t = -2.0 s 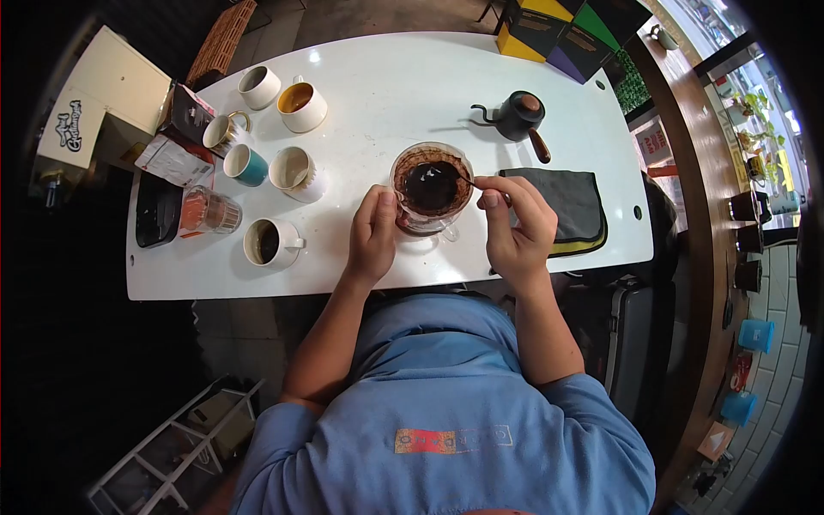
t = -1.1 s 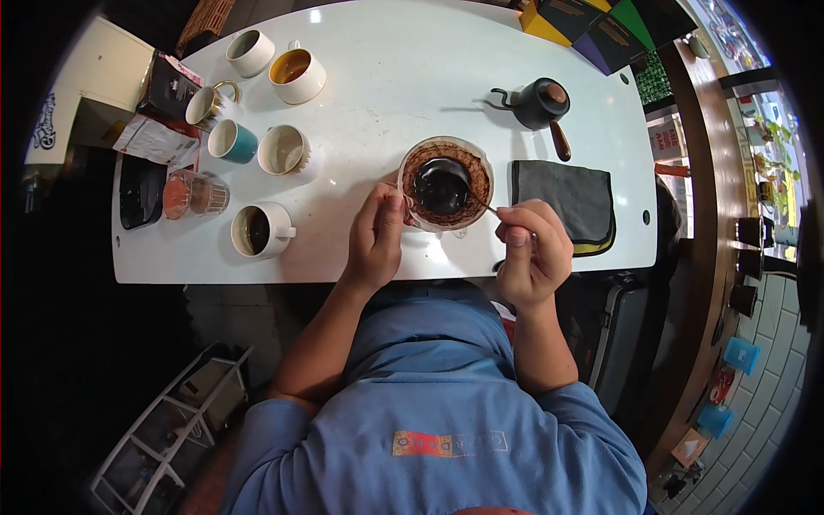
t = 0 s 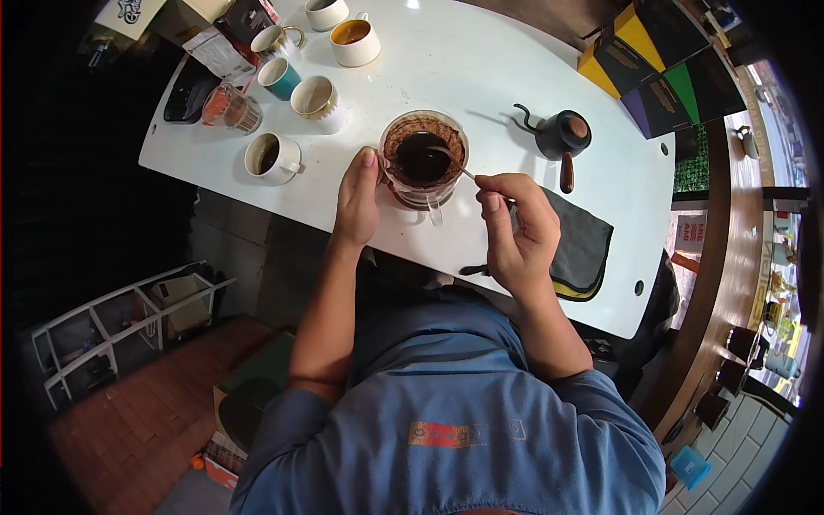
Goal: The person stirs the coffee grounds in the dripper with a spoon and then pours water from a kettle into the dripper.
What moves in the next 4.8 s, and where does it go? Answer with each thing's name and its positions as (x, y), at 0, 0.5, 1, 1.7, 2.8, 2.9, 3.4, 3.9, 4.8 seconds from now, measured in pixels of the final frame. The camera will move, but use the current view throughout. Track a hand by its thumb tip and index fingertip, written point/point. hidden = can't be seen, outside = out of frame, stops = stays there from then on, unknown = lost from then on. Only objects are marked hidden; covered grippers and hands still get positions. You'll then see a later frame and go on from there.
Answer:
metal spoon: (461, 169) (459, 171) (456, 165) (452, 169) (444, 180) (447, 179) (439, 195) (446, 180) (437, 186)
right hand: (484, 195)/(484, 184) (481, 196)/(478, 184) (473, 184)/(472, 177) (488, 185)/(477, 174) (456, 185)/(458, 181) (471, 185)/(465, 182) (460, 211)/(457, 208) (464, 205)/(463, 195) (469, 217)/(463, 202)

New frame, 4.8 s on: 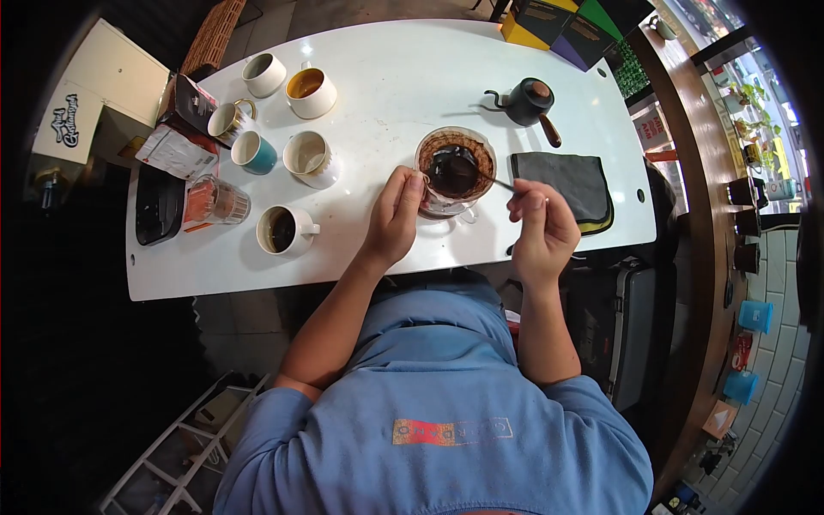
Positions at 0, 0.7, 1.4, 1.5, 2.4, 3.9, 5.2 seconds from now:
right hand: (533, 192)/(517, 183) (505, 175)/(503, 169) (539, 178)/(521, 177) (533, 188)/(521, 185) (513, 176)/(506, 171) stops

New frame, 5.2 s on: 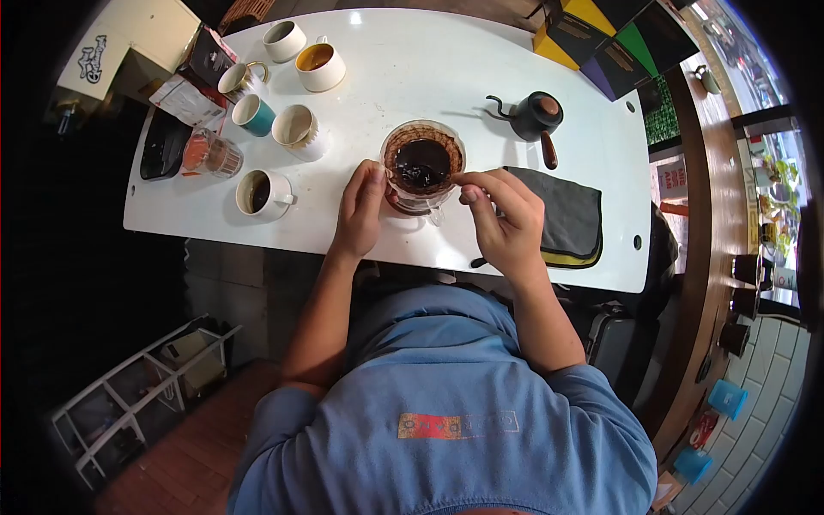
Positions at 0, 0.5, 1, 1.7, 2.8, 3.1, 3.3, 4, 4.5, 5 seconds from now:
right hand: (465, 189)/(461, 180) (467, 180)/(465, 174) (460, 203)/(460, 195) (488, 180)/(474, 177) (468, 179)/(466, 175) (480, 194)/(477, 188) (447, 205)/(455, 195) (463, 189)/(462, 183) (476, 194)/(467, 189) (467, 182)/(471, 173)

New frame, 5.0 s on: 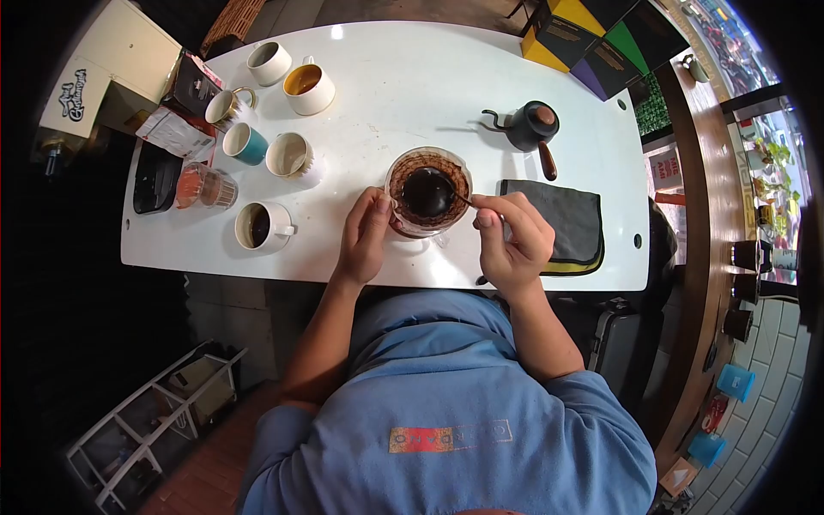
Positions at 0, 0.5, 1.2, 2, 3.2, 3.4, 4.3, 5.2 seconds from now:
right hand: (475, 212)/(479, 203) (469, 221)/(469, 212) (480, 224)/(482, 216) (471, 200)/(469, 202) (460, 226)/(466, 216) (463, 219)/(465, 212) (457, 224)/(467, 214) (455, 220)/(463, 211)

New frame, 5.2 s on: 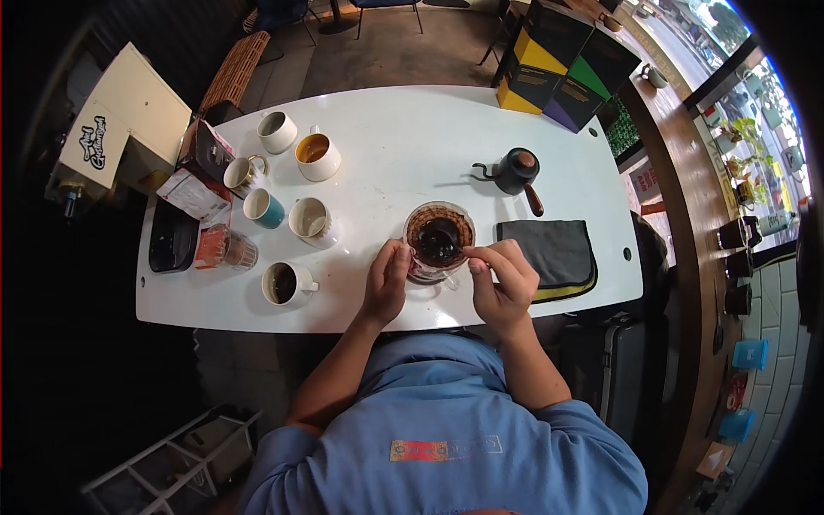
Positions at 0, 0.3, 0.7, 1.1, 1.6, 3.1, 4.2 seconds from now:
black gooseneck kettle with wooden handle: (515, 171) (515, 171) (515, 171) (515, 171) (515, 171) (527, 172) (492, 173)
left hand: (403, 247)/(411, 261) (401, 250)/(410, 263) (403, 249)/(413, 262) (405, 252)/(413, 261) (404, 251)/(413, 264) (382, 251)/(390, 248) (355, 257)/(376, 266)
right hand: (465, 258)/(470, 250) (472, 247)/(474, 242) (479, 267)/(482, 259) (481, 261)/(484, 252) (478, 258)/(478, 251) (545, 196)/(535, 209) (524, 212)/(515, 224)

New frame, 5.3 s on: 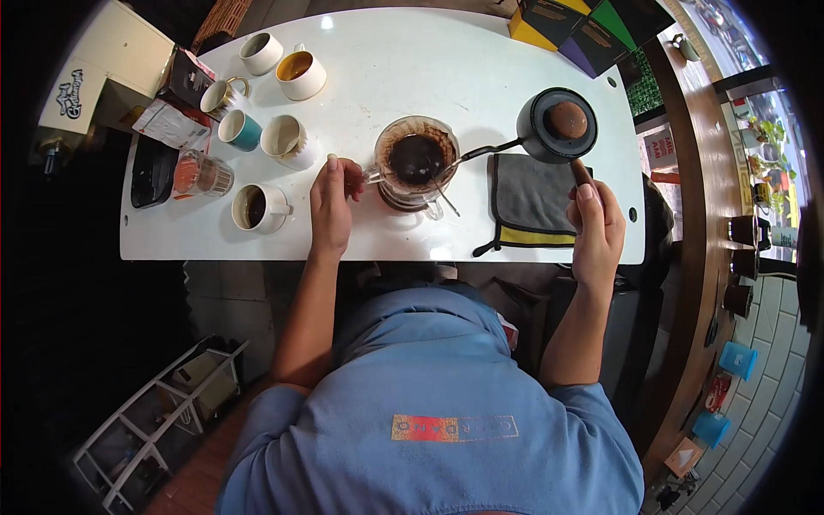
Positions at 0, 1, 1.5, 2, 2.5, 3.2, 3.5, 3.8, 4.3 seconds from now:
black gooseneck kettle with wooden handle: (556, 126) (536, 91) (499, 82) (507, 103) (509, 108) (551, 131) (552, 120) (551, 122) (549, 127)
right hand: (586, 185)/(571, 190) (561, 141)/(548, 152) (528, 134)/(516, 144) (540, 167)/(524, 170) (545, 170)/(529, 173) (581, 189)/(564, 194) (578, 174)/(562, 180) unknown

